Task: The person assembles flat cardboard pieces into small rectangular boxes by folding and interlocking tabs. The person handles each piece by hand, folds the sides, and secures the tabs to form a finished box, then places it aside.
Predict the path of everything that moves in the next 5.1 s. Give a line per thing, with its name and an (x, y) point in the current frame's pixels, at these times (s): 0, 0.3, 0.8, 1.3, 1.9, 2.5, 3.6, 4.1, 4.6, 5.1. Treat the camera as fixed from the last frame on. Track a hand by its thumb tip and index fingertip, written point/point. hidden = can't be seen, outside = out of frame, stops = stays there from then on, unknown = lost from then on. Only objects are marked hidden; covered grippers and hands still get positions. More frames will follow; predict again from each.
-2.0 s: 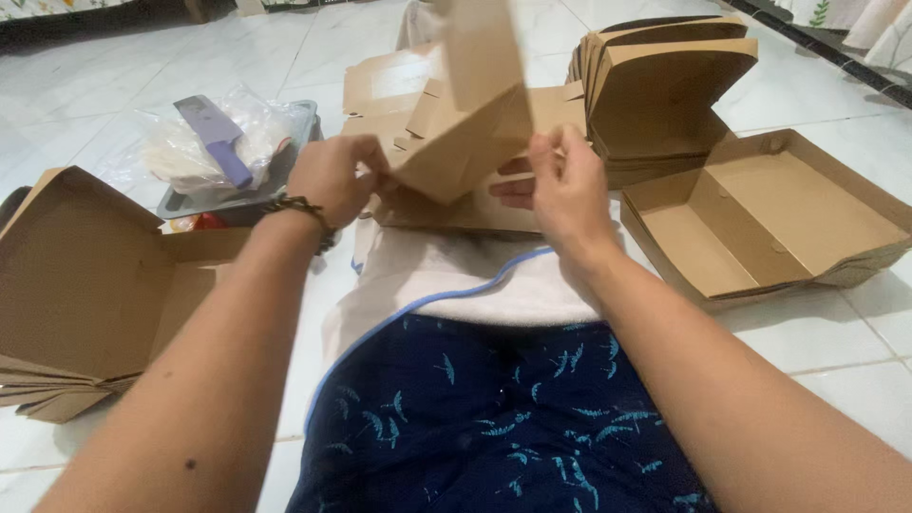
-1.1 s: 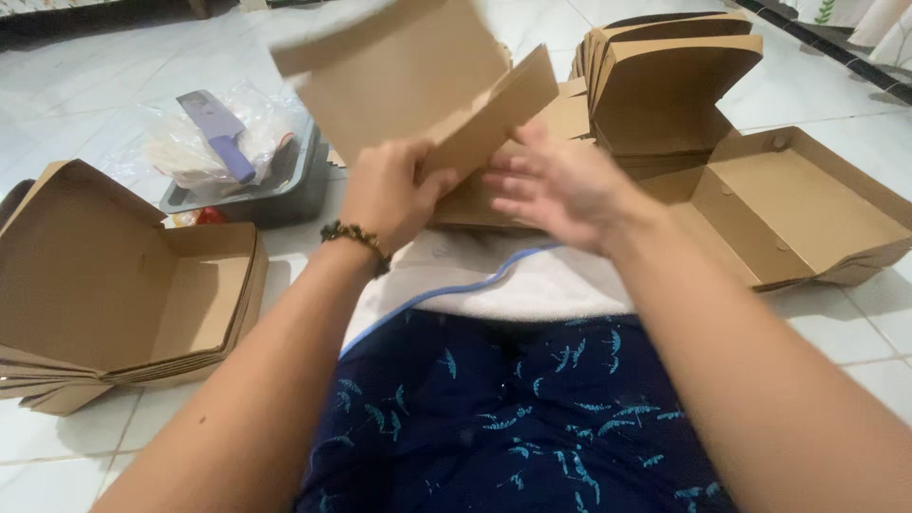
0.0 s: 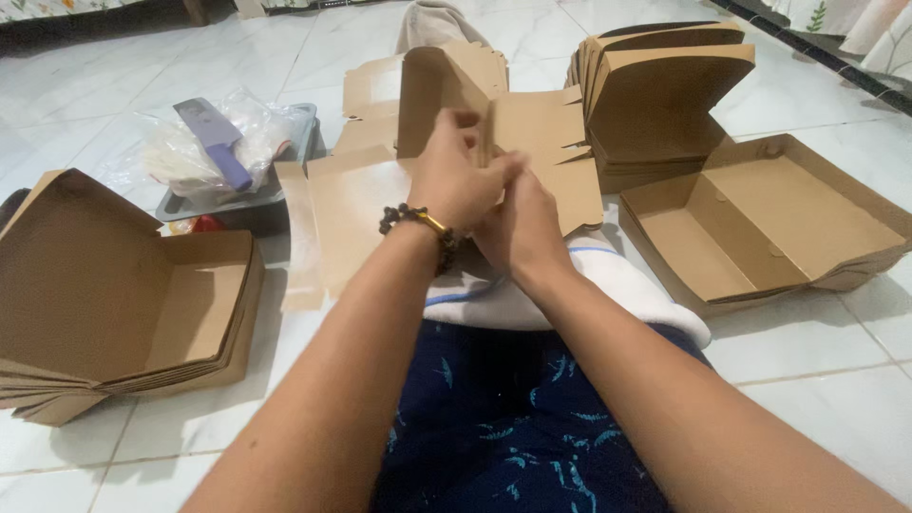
brown cardboard box blank: (406, 171) (395, 163) (420, 169) (427, 121) (452, 116) (443, 132) (444, 129) (444, 125) (413, 167) (403, 172)
left hand: (526, 154)/(472, 116) (473, 126)/(462, 126) (411, 109)/(403, 102) (445, 147)/(435, 113) (477, 173)/(460, 147) (476, 161)/(474, 159) (466, 151)/(472, 134) (484, 132)/(473, 108) (479, 209)/(492, 199) (458, 196)/(455, 186)
right hand: (471, 195)/(489, 164) (460, 196)/(469, 134) (490, 197)/(479, 141) (458, 190)/(478, 184) (489, 165)/(510, 172) (504, 160)/(502, 148) (524, 151)/(501, 213) (519, 139)/(492, 196) (497, 161)/(535, 159) (560, 130)/(521, 161)

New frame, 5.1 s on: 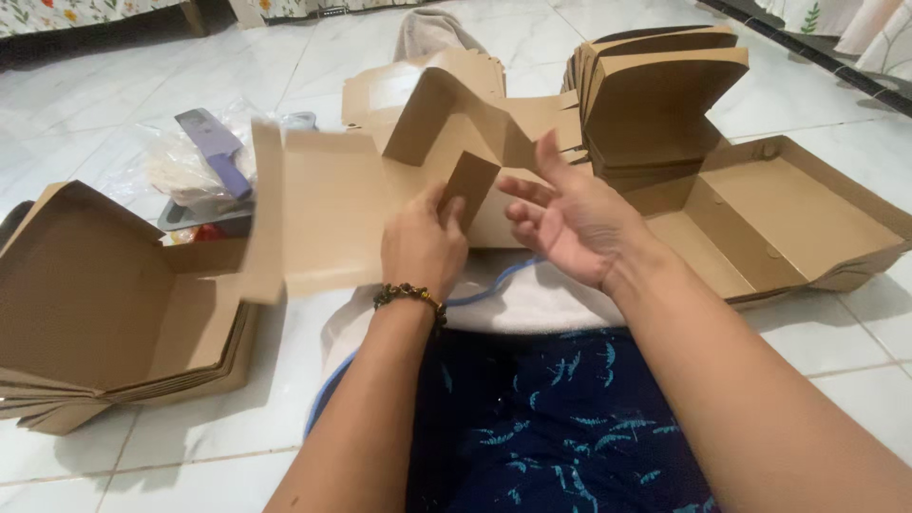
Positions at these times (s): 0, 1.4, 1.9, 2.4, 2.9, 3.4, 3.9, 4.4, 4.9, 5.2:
brown cardboard box blank: (399, 178) (429, 167) (430, 167) (414, 167) (410, 174) (402, 162) (417, 143) (414, 148) (443, 159) (417, 157)
left hand: (454, 201)/(450, 191) (467, 199)/(463, 189) (468, 198)/(462, 189) (456, 187)/(449, 193) (464, 198)/(479, 183) (503, 210)/(492, 202) (490, 204)/(490, 195) (481, 215)/(484, 207) (412, 130)/(415, 134) (284, 164)/(285, 156)
right hand: (554, 135)/(516, 165) (481, 179)/(509, 151) (493, 173)/(508, 146) (485, 186)/(506, 185) (485, 203)/(517, 195) (517, 223)/(515, 221) (502, 222)/(517, 231) (494, 228)/(505, 235) (503, 213)/(527, 230) (529, 146)/(547, 159)

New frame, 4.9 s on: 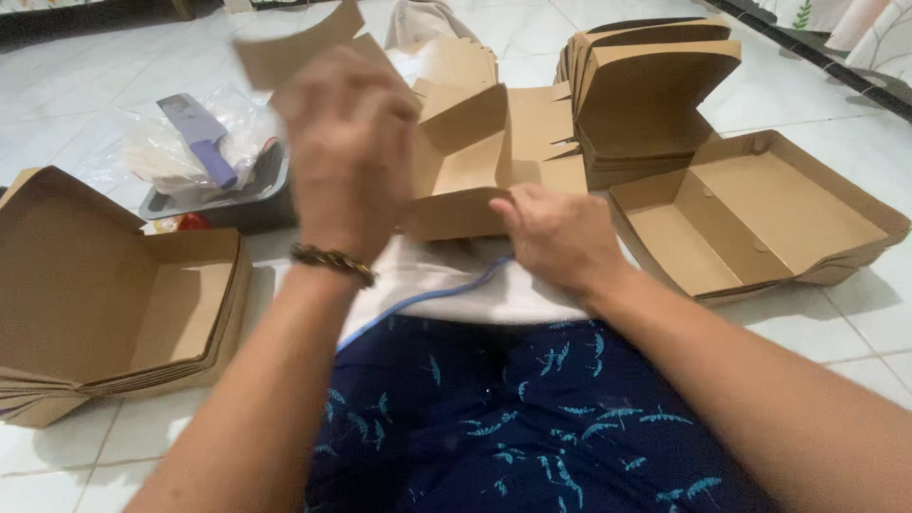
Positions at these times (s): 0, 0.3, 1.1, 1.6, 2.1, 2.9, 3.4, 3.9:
brown cardboard box blank: (435, 150) (408, 147) (442, 139) (428, 161) (427, 162) (432, 158) (416, 143) (428, 139)
left hand: (402, 119)/(406, 123) (271, 153)/(272, 145) (395, 206)/(405, 209) (388, 230)/(395, 223) (396, 228)/(357, 237) (549, 202)/(540, 207) (505, 182)/(493, 196) (496, 208)/(489, 218)
right hand: (496, 206)/(519, 223) (523, 137)/(540, 151) (430, 202)/(414, 197) (510, 213)/(517, 215) (510, 213)/(534, 213) (536, 176)/(539, 193) (512, 199)/(519, 211) (524, 195)/(523, 199)

